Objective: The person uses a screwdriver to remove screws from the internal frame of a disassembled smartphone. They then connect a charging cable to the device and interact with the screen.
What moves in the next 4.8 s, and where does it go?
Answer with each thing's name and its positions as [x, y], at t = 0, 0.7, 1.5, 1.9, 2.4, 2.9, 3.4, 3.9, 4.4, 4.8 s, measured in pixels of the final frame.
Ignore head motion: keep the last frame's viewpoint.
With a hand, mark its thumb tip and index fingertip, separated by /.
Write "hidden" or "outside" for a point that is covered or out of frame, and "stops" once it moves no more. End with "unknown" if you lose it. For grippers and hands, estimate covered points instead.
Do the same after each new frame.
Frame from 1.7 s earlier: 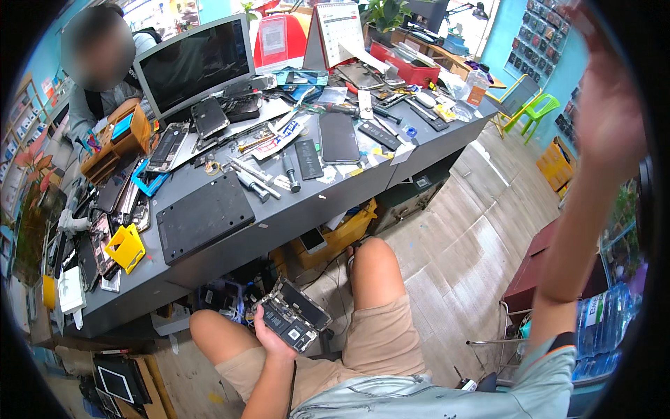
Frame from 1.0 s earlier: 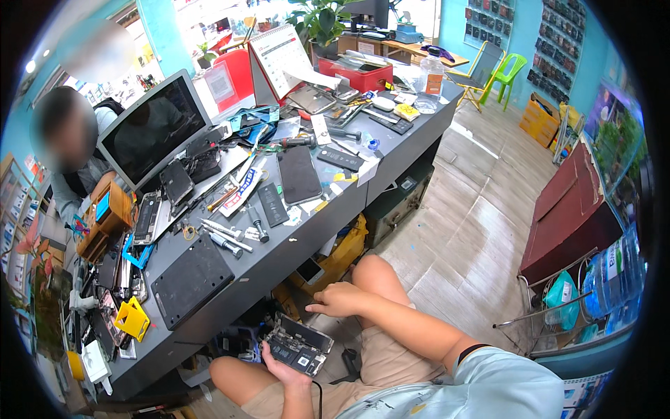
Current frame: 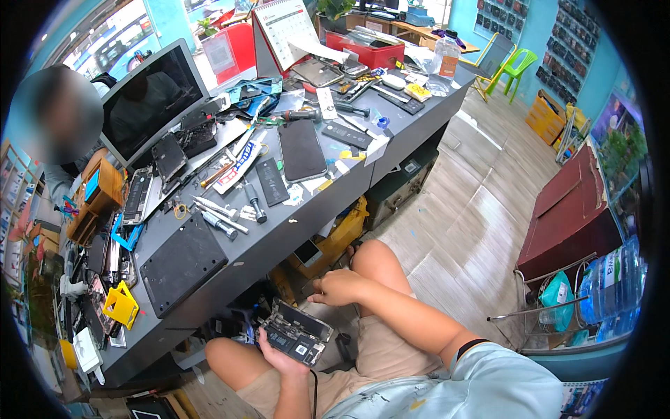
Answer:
right hand: [310, 301]/[323, 295] [310, 301]/[323, 295] outside [393, 418]/outside [311, 289]/[312, 285] [309, 299]/[313, 294] [306, 300]/[310, 294] [304, 302]/[309, 297] [301, 305]/[305, 301] [301, 305]/[306, 302]

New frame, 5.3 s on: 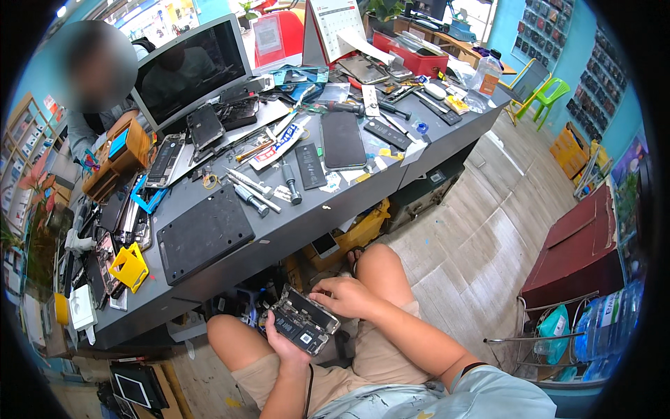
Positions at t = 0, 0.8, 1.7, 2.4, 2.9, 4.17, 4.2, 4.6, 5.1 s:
right hand: [312, 296]/[316, 294] [311, 297]/[316, 294] [309, 298]/[315, 295] [310, 298]/[315, 294] [515, 27]/[508, 10] [319, 282]/[315, 284] stops

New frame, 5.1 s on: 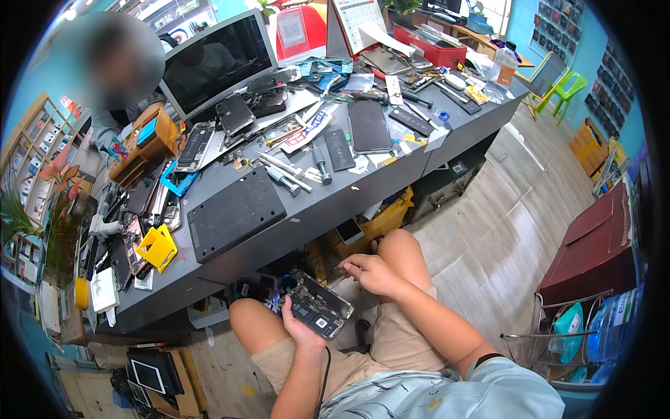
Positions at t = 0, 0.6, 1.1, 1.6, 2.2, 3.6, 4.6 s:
right hand: [344, 266]/[340, 267] [343, 267]/[341, 266] [491, 235]/[362, 264] [445, 241]/[353, 256] [396, 244]/[347, 253] [344, 261]/[342, 268] [341, 268]/[342, 274]

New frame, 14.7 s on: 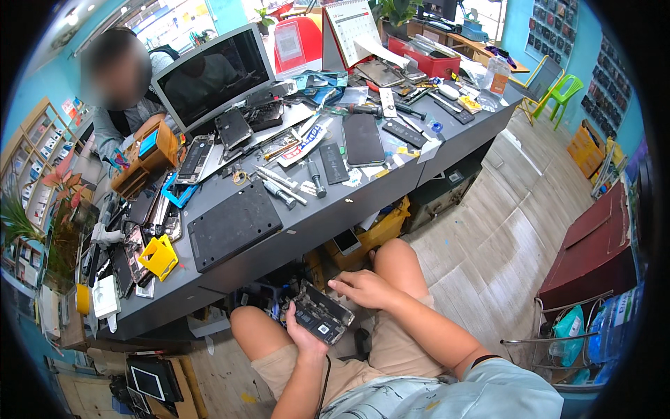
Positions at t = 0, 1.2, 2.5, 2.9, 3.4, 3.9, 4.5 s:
opened black smartphone: [321, 313] [322, 314] [322, 313] [311, 326] [311, 328] [311, 325] [317, 324]
left hand: [290, 303]/[309, 292] [291, 302]/[310, 291] [291, 304]/[311, 292] [284, 315]/[302, 300] [296, 315]/[296, 296] [309, 310]/[300, 295] [311, 308]/[306, 292]
right hand: [332, 283]/[338, 288] [330, 283]/[336, 288] [332, 284]/[339, 289] [338, 323]/[333, 305] [331, 338]/[319, 317] [330, 340]/[321, 319] [343, 335]/[336, 300]

